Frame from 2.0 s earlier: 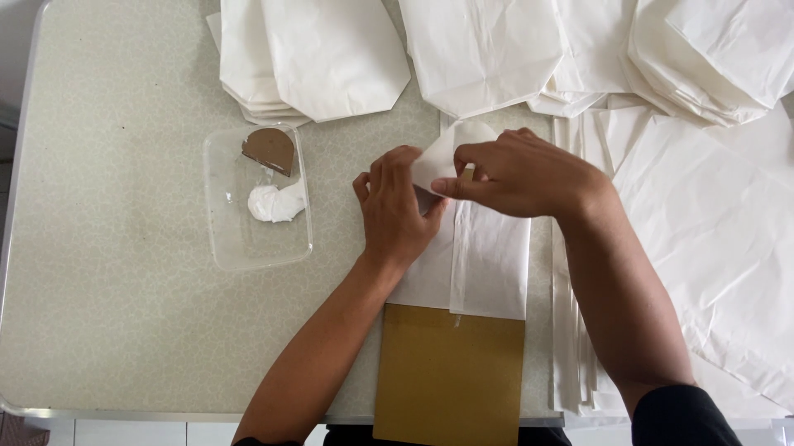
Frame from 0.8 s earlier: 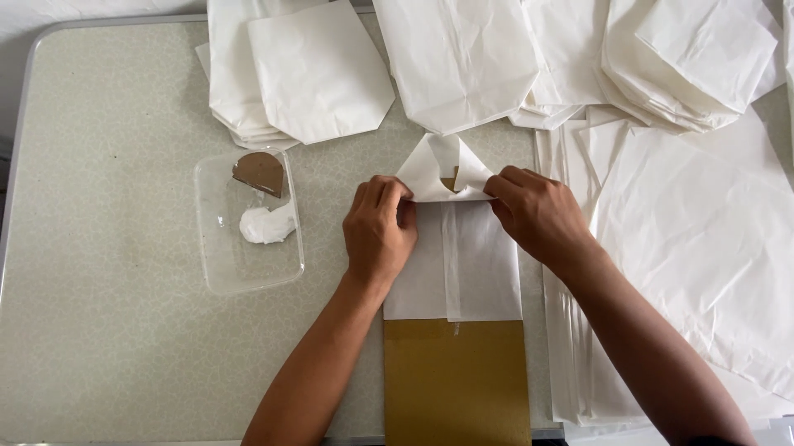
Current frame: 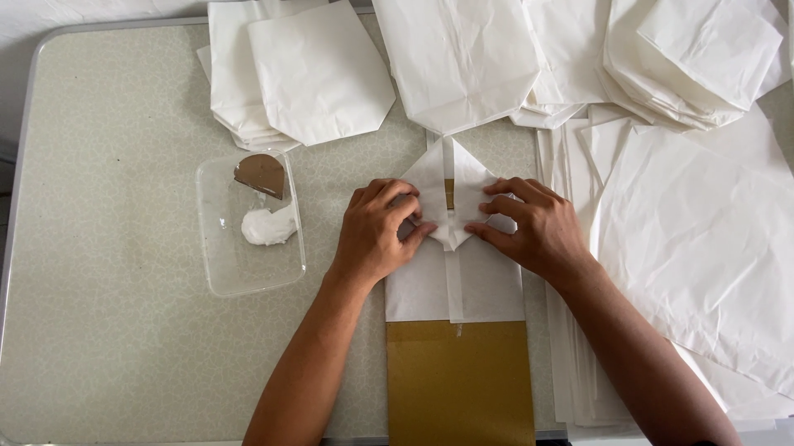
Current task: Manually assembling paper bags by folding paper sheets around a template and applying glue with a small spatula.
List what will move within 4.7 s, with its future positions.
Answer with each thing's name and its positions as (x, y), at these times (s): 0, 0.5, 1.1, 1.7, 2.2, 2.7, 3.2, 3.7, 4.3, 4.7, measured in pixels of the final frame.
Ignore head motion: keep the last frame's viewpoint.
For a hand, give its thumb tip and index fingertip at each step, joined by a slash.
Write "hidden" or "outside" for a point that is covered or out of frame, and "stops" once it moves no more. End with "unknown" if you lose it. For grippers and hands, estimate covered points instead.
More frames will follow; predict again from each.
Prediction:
white paper bag with center seam: (453, 240) (453, 241) (452, 247) (450, 252) (456, 251) (469, 238) (479, 235) (473, 236) (470, 241) (461, 257)
small brown glue spatula: (261, 173) (261, 173) (261, 173) (261, 173) (261, 173) (260, 171) (231, 186) (241, 198) (253, 211) (277, 188)
left hand: (432, 226)/(416, 220) (447, 245)/(442, 197) (448, 261)/(450, 190) (452, 265)/(444, 192) (456, 256)/(458, 202) (422, 240)/(425, 191) (423, 241)/(420, 192) (443, 251)/(438, 195) (467, 262)/(462, 195) (454, 260)/(454, 215)
right hand: (474, 223)/(486, 211) (456, 248)/(477, 208) (467, 218)/(464, 198) (456, 219)/(449, 170) (461, 180)/(455, 155) (268, 175)/(277, 144) (252, 181)/(248, 182) (263, 191)/(257, 200) (265, 199)/(252, 205) (301, 175)/(287, 169)

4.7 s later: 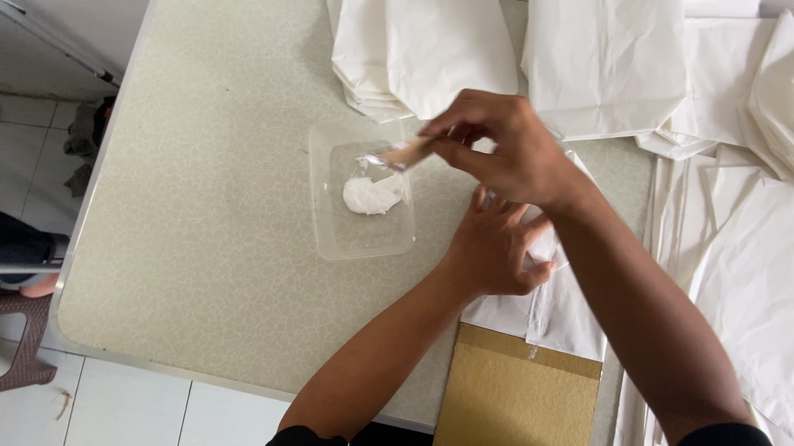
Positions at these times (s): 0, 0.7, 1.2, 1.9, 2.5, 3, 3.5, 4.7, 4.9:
small brown glue spatula: (411, 152) (591, 221) (570, 242) (584, 253) (580, 228) (573, 252) (592, 228) (584, 237) (578, 236)
left hand: (545, 268)/(553, 222) (556, 274)/(545, 181) (554, 280)/(545, 182) (528, 234)/(540, 184) (529, 235)/(539, 184) (529, 236)/(540, 185) (531, 247)/(539, 187) (530, 261)/(540, 186) (530, 263)/(538, 186)
right hand: (435, 146)/(424, 136) (605, 232)/(633, 220) (582, 255)/(613, 220) (592, 267)/(621, 225) (587, 241)/(629, 216) (579, 264)/(607, 230) (600, 243)/(636, 213) (591, 248)/(637, 227) (581, 247)/(626, 225)

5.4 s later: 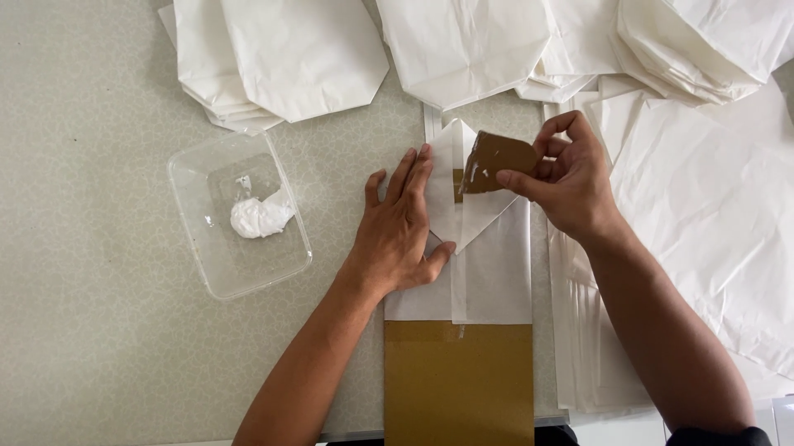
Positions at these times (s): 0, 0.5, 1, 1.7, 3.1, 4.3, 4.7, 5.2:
white paper bag with center seam: (458, 238) (459, 238) (459, 239) (462, 230) (463, 248) (461, 259) (462, 264) (465, 265)
gold cardboard template: (458, 383) (458, 383) (458, 383) (458, 383) (477, 389) (480, 404) stops
small brown glue spatula: (499, 161) (503, 113) (426, 122) (254, 162) (267, 168) stops
left hand: (448, 248)/(429, 165) (450, 247)/(428, 164) (452, 246)/(438, 168) (459, 219)/(447, 167) (423, 184)/(417, 148) (435, 194)/(438, 197) (425, 199)/(434, 211) (422, 246)/(436, 217)
right hand: (499, 178)/(541, 139) (506, 127)/(529, 102) (453, 114)/(420, 114) (279, 182)/(269, 182) (484, 181)/(477, 154) (486, 183)/(475, 178) (485, 201)/(468, 200) (481, 259)/(461, 208)

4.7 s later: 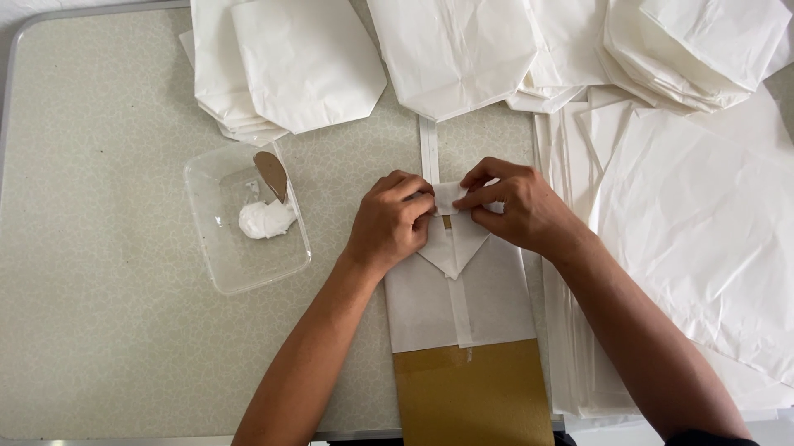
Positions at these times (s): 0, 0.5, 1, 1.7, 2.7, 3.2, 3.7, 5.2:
left hand: (421, 204)/(429, 215) (415, 248)/(430, 221) (434, 260)/(435, 225) (435, 239)/(435, 232) (436, 262)/(434, 242) (441, 265)/(438, 250) (433, 278)/(436, 261) (444, 240)/(438, 243)
right hand: (477, 205)/(461, 204) (473, 261)/(453, 212) (471, 248)/(456, 223) (463, 230)/(475, 224) (465, 252)/(469, 223) (467, 261)/(464, 255) (469, 271)/(461, 265) (470, 236)/(464, 225)

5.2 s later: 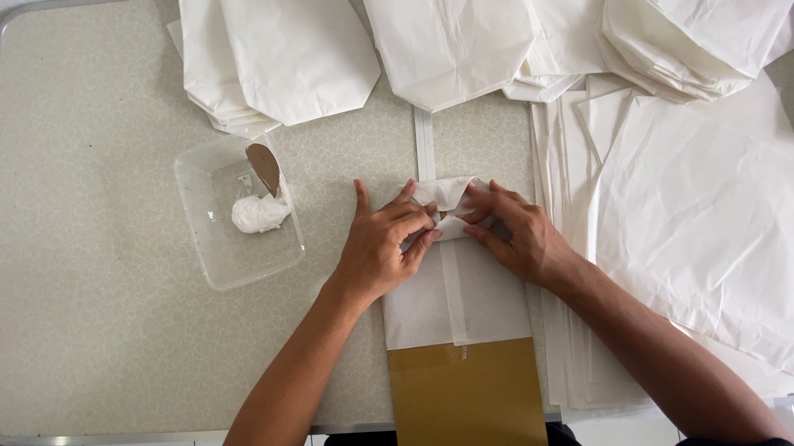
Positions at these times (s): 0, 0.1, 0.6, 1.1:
left hand: (440, 233)/(434, 236) (439, 233)/(435, 235) (441, 223)/(436, 222) (445, 211)/(438, 204)
right hand: (467, 229)/(460, 218) (467, 228)/(461, 222) (464, 226)/(456, 185) (463, 222)/(455, 179)

